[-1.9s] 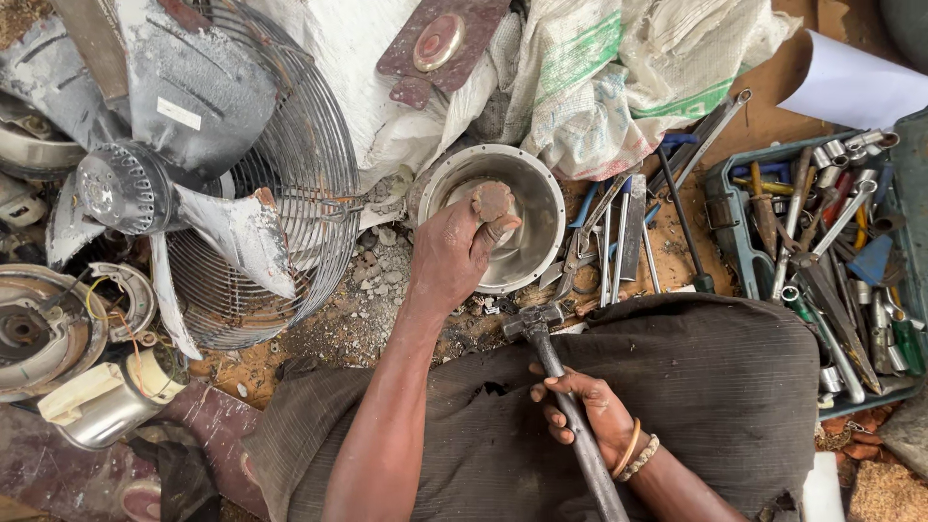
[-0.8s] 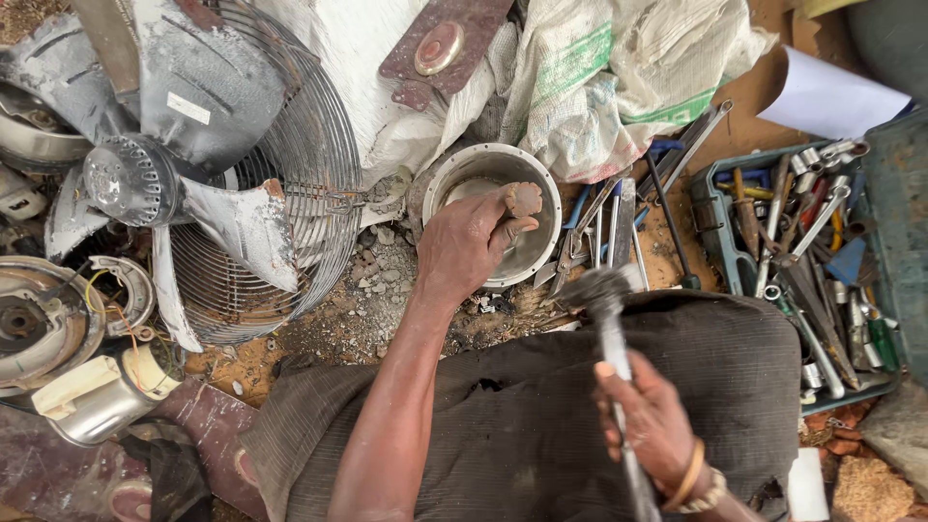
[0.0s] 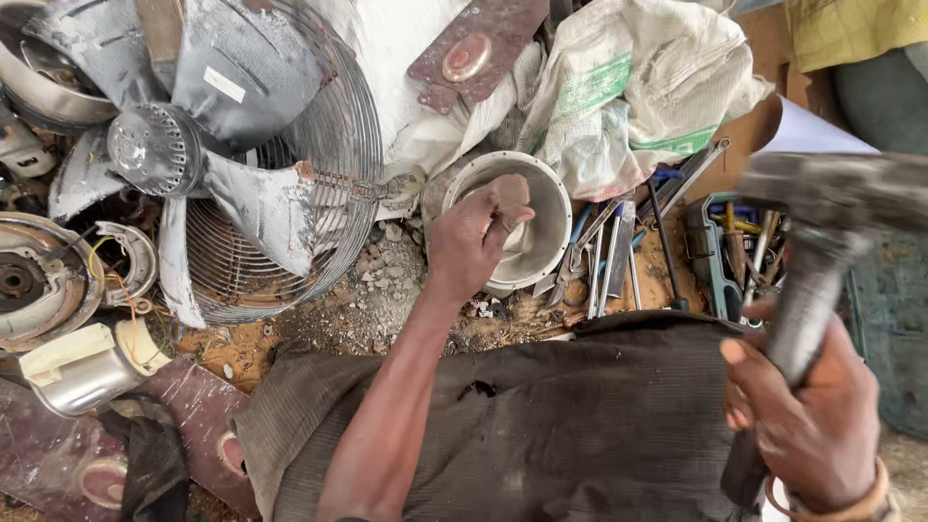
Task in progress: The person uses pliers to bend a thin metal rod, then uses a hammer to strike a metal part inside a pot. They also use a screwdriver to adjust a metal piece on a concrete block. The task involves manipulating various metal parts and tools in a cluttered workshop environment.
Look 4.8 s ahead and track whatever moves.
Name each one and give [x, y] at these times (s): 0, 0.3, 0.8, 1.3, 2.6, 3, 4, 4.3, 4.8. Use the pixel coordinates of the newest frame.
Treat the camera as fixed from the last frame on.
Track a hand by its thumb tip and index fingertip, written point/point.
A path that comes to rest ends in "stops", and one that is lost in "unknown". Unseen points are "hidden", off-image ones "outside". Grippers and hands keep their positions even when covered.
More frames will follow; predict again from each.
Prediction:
steel hammer: [805, 297] [787, 343] [808, 339] [686, 336] [549, 406] [544, 407] [540, 415] stops
rusty metal punch: [509, 194] [518, 204] [539, 216] [505, 217] [435, 208] [505, 169] [511, 182] [529, 200] [506, 186]
left hand: [522, 214]/[523, 196] [529, 227]/[514, 206] [542, 241]/[529, 204] [519, 235]/[508, 213] [456, 214]/[430, 219] [512, 203]/[510, 181] [534, 202]/[523, 184] [537, 220]/[525, 195] [523, 211]/[515, 186]
right hand: [736, 352]/[751, 323] [724, 391]/[735, 356] [742, 323]/[760, 283] [639, 370]/[647, 362] [527, 412]/[527, 406] [523, 418]/[523, 410] [519, 428]/[519, 418] stops

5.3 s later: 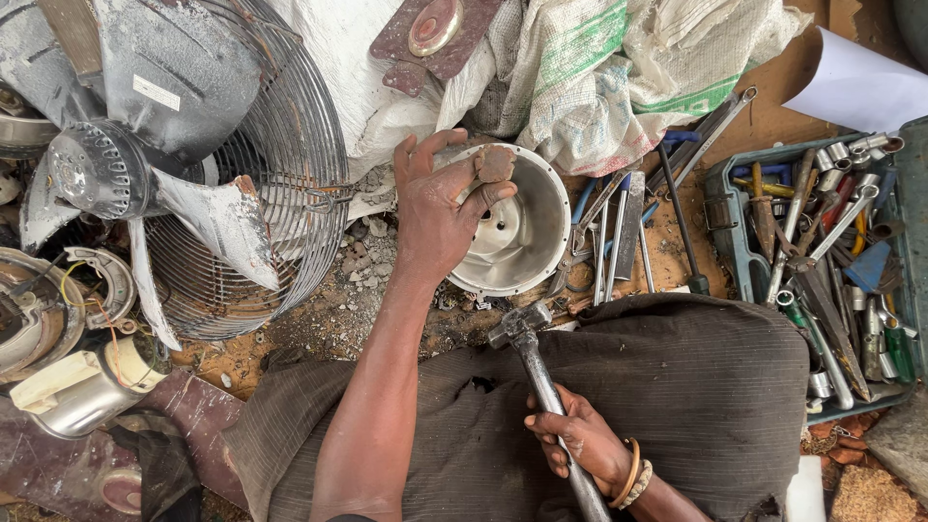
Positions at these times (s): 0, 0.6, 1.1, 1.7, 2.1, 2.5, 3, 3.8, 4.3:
steel hammer: [551, 403] [902, 383] [813, 202] [563, 400] [542, 400] [540, 399] [541, 404] [526, 418] [526, 418]
rusty metal punch: [494, 165] [521, 169] [515, 170] [414, 197] [456, 190] [490, 179] [475, 167] hidden hidden
round metal pot: [500, 220] [500, 220] [500, 220] [500, 220] [500, 220] [500, 220] [500, 220] [516, 204] [572, 249]
left hand: [513, 195]/[506, 165] [534, 196]/[521, 169] [539, 190]/[531, 153] [437, 230]/[411, 202] [481, 194]/[460, 159] [511, 199]/[495, 167] [504, 193]/[494, 162] [402, 296]/[384, 295] [433, 259]/[426, 247]
right hand: [532, 419]/[532, 408] [874, 315]/[854, 295] [725, 268]/[761, 264] [542, 420]/[553, 413] [521, 408]/[528, 404] [521, 412]/[529, 408] [521, 416]/[528, 413] [543, 233]/[540, 230] [660, 232]/[625, 213]

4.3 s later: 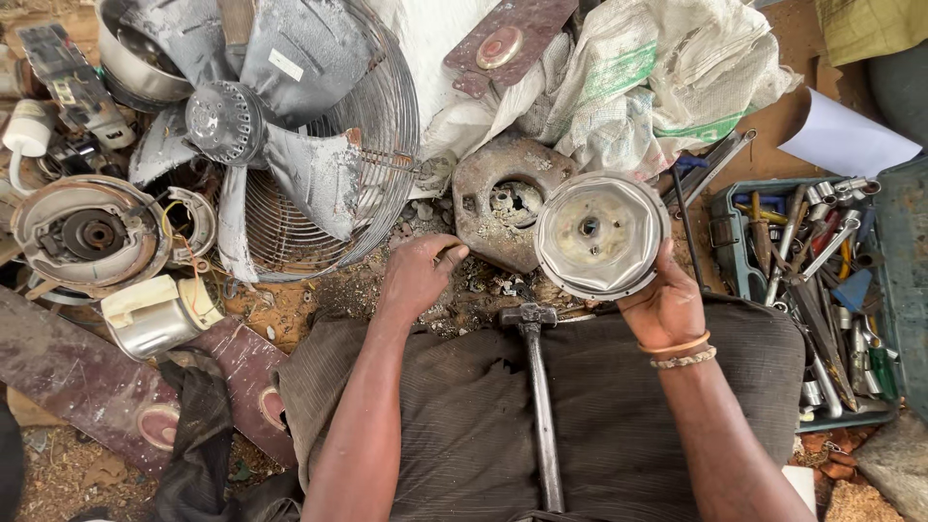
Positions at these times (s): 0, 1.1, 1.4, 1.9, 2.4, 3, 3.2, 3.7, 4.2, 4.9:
small cylindrical metal part: hidden hidden hidden hidden [526, 208] [522, 234] [474, 280] [475, 279] hidden hidden
left hand: [469, 250]/[461, 241] [482, 284]/[473, 270] [485, 263]/[477, 269] [476, 254]/[469, 262] [481, 252]/[475, 261] [493, 250]/[492, 234] [471, 235]/[499, 259] [473, 236]/[493, 263] [476, 237]/[494, 266] [478, 242]/[494, 270]
right hand: [671, 242]/[640, 226] [331, 306]/[321, 249] [587, 300]/[585, 295] [516, 205]/[521, 192] [507, 213]/[513, 204] [534, 224]/[527, 224] [523, 220]/[531, 214] [511, 240]/[531, 215] [542, 241]/[541, 216] [531, 219]/[539, 212]

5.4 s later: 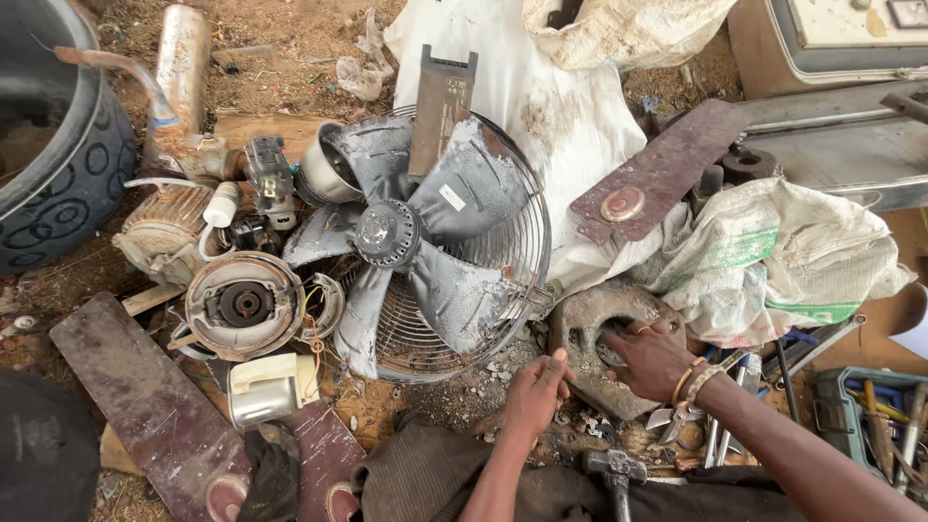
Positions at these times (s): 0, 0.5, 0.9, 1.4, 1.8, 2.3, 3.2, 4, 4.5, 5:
long green-handled screwdriver: [787, 384] [787, 384] [787, 384] [787, 384] [787, 384] [787, 384] [787, 384] [787, 384] [787, 384] [807, 414]
small cylindrical metal part: hidden hidden hidden hidden hidden [623, 419] outside hidden hidden hidden
left hand: [562, 360]/[572, 384] [565, 360]/[574, 386] [568, 367]/[572, 393] [560, 367]/[569, 389] [564, 373]/[572, 374] [611, 378]/[593, 338] [532, 320]/[543, 322] [509, 355]/[510, 370] [501, 365]/[495, 372] [501, 362]/[489, 365]
right hand: [607, 372]/[609, 341] [632, 348]/[613, 332] [631, 353]/[630, 348] [620, 334]/[610, 329] [618, 335]/[609, 322] [627, 401]/[616, 388] [543, 447]/[565, 367] outside [750, 411]/[752, 417] [780, 406]/[780, 408]

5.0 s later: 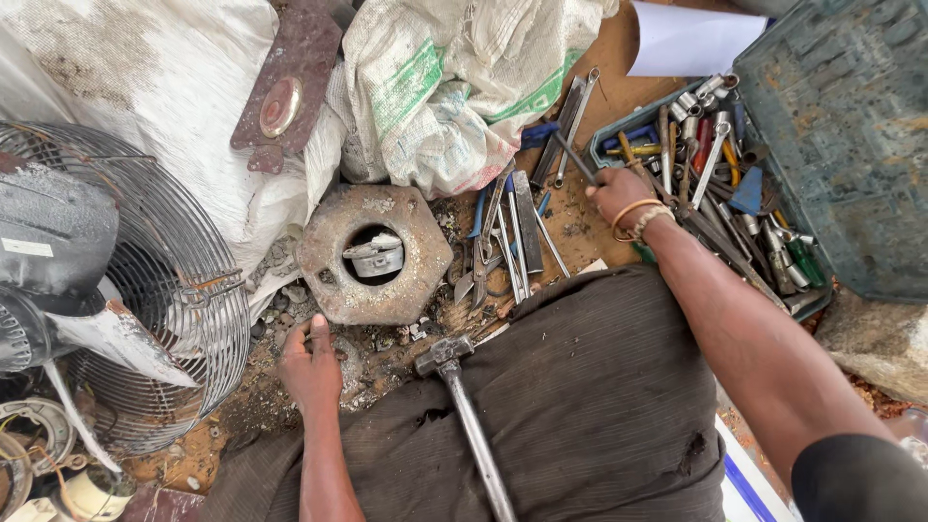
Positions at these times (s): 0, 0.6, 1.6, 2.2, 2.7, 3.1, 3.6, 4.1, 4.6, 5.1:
long green-handled screwdriver: [599, 186] [760, 81] [371, 401] [328, 375] [301, 359] [320, 343] [327, 336] [329, 341] [311, 344] [313, 350]
left hand: [319, 318]/[319, 323] [413, 322]/[385, 297] [400, 513]/[366, 488] [328, 460]/[302, 431] [266, 443]/[250, 414] [294, 407]/[283, 406] [306, 401]/[276, 383] [305, 399]/[269, 363] [292, 413]/[262, 424] [288, 433]/[263, 436]
right hand: [581, 190]/[587, 189] [758, 70]/[736, 83] [368, 385]/[378, 388] [414, 254]/[414, 235] [391, 216]/[400, 211] [400, 223]/[400, 205] [414, 257]/[424, 209] [400, 257]/[410, 210] [397, 215]/[407, 203] [423, 210]/[422, 200]

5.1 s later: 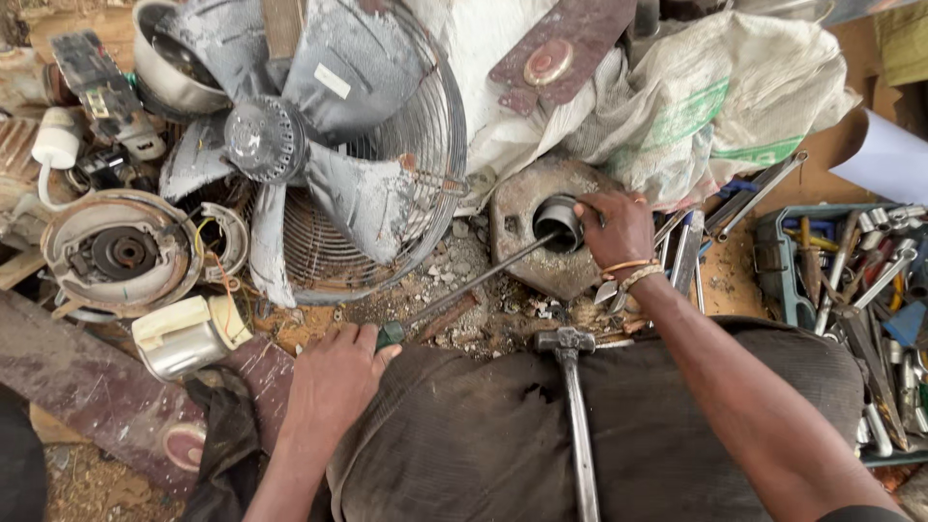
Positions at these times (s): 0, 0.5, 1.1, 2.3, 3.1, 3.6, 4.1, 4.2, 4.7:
steel hammer: [580, 425] [580, 425] [580, 429] [448, 372] [473, 338] [444, 320] [471, 303] [484, 305] [492, 321]
long green-handled screwdriver: [464, 287] [468, 287] [459, 280] [469, 274] [452, 276] [452, 263] [467, 267] [465, 269] [451, 280]
left hand: [398, 351]/[369, 342] [403, 347]/[371, 345] [417, 327]/[391, 321] [364, 306]/[360, 315] [382, 302]/[386, 291] [386, 323]/[371, 319] [412, 313]/[397, 300] [415, 308]/[393, 314] [382, 292]/[381, 290]
right hand: [583, 212]/[583, 203] [596, 328]/[600, 320] [547, 384]/[579, 355] [458, 389]/[460, 331] [483, 357]/[489, 298] [460, 346]/[448, 290] [479, 327]/[487, 277] [491, 326]/[503, 278] [498, 333]/[520, 280]

